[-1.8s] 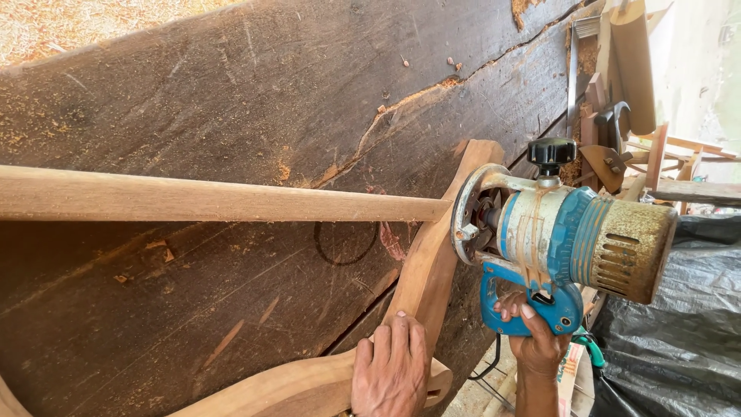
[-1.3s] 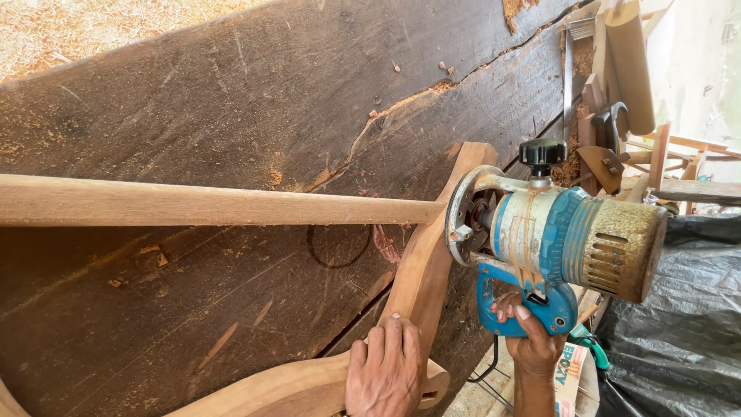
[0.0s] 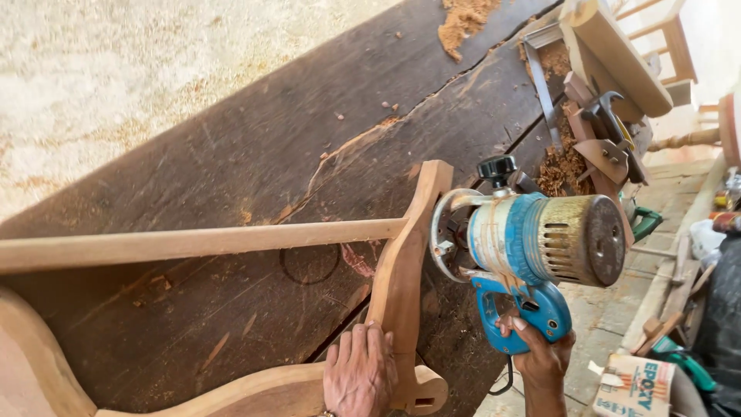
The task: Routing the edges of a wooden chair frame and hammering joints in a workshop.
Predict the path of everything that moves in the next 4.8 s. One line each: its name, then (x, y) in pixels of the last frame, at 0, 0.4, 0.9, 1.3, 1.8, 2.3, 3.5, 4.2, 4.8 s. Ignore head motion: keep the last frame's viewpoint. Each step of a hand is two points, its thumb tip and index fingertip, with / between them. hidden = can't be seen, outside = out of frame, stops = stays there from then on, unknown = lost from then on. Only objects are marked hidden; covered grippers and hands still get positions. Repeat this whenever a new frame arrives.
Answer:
blue electric router: (527, 240) (505, 247) (522, 233) (560, 202) (561, 197) (527, 202) (523, 215) (520, 210) (519, 203)
wooden chair side frame: (237, 397) (247, 403) (239, 403) (242, 415) outside stops
left hand: (388, 335)/(372, 326) (393, 340)/(375, 329) (393, 338)/(374, 326) (396, 345)/(384, 316) (436, 289)/(425, 262) (477, 239)/(459, 209) (459, 236)/(450, 227) (455, 232)/(447, 226) (456, 229)/(447, 221)
right hand: (520, 320)/(522, 302) (505, 322)/(506, 307) (513, 309)/(521, 286) (551, 283)/(557, 264) (560, 274)/(564, 259) (528, 270)/(533, 258) (522, 277)/(527, 260) (521, 273)/(525, 254) (520, 265)/(523, 253)

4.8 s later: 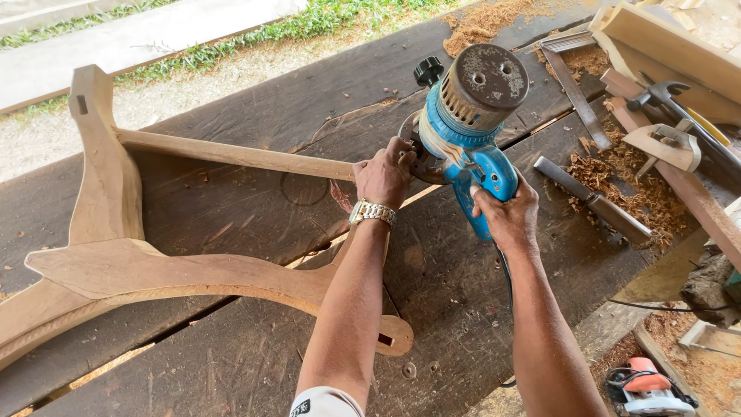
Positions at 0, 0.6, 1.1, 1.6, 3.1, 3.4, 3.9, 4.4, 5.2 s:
blue electric router: (463, 124) (466, 107) (459, 90) (438, 93) (434, 102) (433, 111) (429, 121) (418, 140) (396, 162)
left hand: (411, 153)/(406, 149) (413, 139)/(387, 143) (406, 128)/(388, 150) (392, 136)/(390, 121) (386, 139)/(386, 137) (384, 142)/(383, 146) (388, 158)/(378, 156) (378, 178)/(370, 176) (356, 203)/(349, 199)
right hand: (476, 188)/(479, 178) (474, 171)/(478, 162) (469, 155)/(473, 144) (463, 153)/(464, 148) (460, 166)/(461, 151) (457, 177)/(458, 168) (450, 194)/(452, 184) (445, 215)/(445, 197) (428, 241)/(428, 227)

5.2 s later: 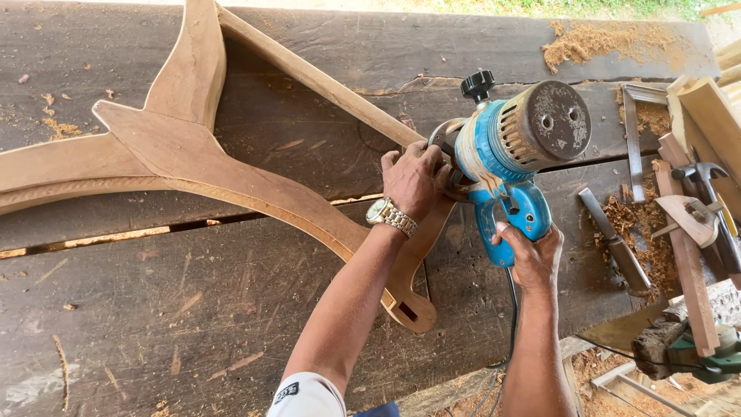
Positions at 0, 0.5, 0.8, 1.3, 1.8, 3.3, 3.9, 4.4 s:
blue electric router: (504, 145) (485, 157) (474, 163) (456, 184) (441, 208) (404, 252) (375, 257) (356, 241)
left hand: (448, 168)/(440, 162) (428, 179)/(421, 174) (418, 187)/(410, 183) (398, 206)/(396, 201) (378, 230)/(376, 226) (339, 276)/(335, 273) (312, 290)/(303, 287) (292, 287)/(288, 281)
right hand: (501, 226)/(505, 214) (486, 238)/(490, 225) (478, 246)/(482, 233) (462, 264)/(466, 255) (452, 290)/(453, 279) (428, 326)/(429, 319) (406, 331)/(405, 305) (394, 315)/(394, 303)

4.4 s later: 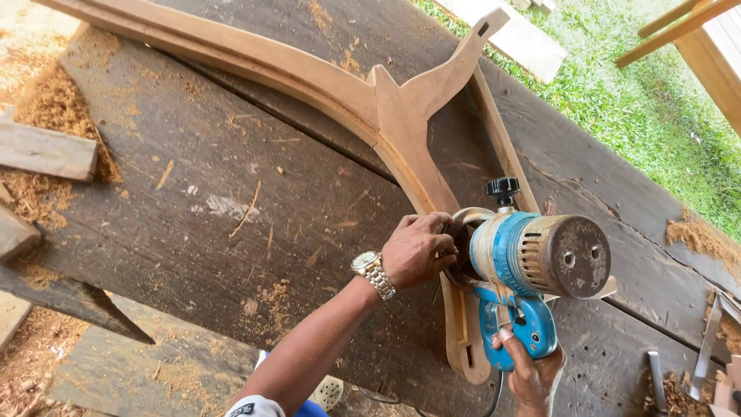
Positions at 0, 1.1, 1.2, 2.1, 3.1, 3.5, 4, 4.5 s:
blue electric router: (521, 257) (492, 206) (488, 197) (444, 137) (450, 98) (444, 89) (450, 81) (462, 71)
wooden chair side frame: (424, 183) (406, 176) (404, 175) (384, 157) (408, 184) stops
left hand: (452, 259)/(448, 254) (381, 74)/(388, 74) (380, 75)/(388, 77) (383, 80)/(391, 65) (387, 111)/(385, 69) (384, 113)/(385, 68) (389, 101)/(378, 66) (396, 84)/(378, 53)
right hand: (507, 332)/(508, 324) (483, 274)/(481, 275) (478, 267)/(478, 266) (443, 210)/(443, 213) (434, 170)/(435, 169) (431, 162)/(437, 155) (433, 151)/(443, 136) (444, 139)/(455, 122)

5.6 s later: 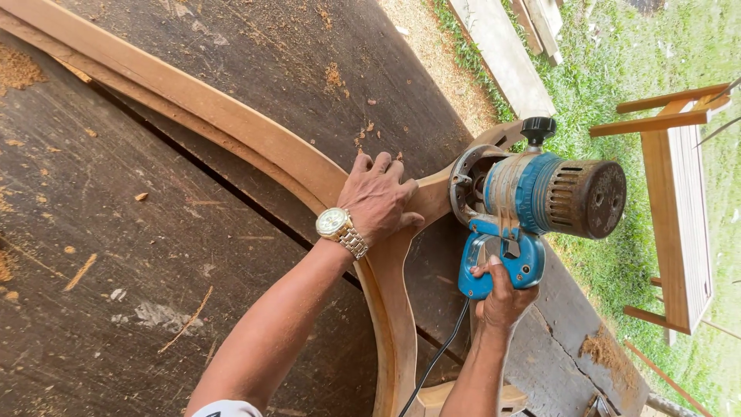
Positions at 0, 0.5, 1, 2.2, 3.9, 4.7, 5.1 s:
blue electric router: (533, 197) (548, 177) (560, 159) (571, 138) hidden outside (559, 402)
wooden chair side frame: (391, 313) (395, 314) (395, 321) (397, 315) (377, 320) stops
left hand: (420, 225)/(404, 191) (422, 226)/(406, 191) (422, 223)/(405, 186) (424, 222)/(409, 184) outside outside outside
right hand: (494, 259)/(507, 244) (511, 236)/(523, 222) (521, 217)/(529, 209) (543, 192)/(545, 190) unknown

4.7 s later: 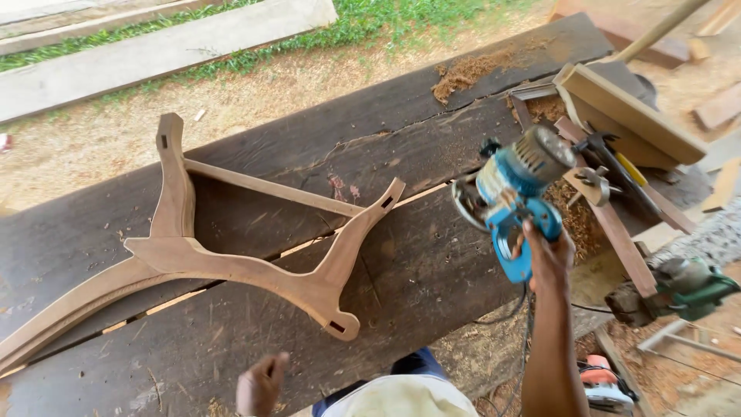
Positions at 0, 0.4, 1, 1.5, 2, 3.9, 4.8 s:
blue electric router: (512, 185) (516, 113) (496, 94) (495, 103) (491, 133) stops
wooden chair side frame: (243, 270) (243, 270) (243, 270) (248, 272) (248, 274) (209, 330) (275, 350)
left hand: (281, 354)/(277, 364) (340, 408)/outside (350, 364)/(351, 377) (353, 295)/(302, 297) (342, 307)/(289, 294) (268, 370)/(221, 379) unknown
right hand: (525, 219)/(527, 219) (537, 127)/(529, 128) (515, 109)/(510, 110) (517, 131)/(515, 146) (512, 175)/(514, 165) (435, 375)/(439, 365) (490, 392)/(487, 393)

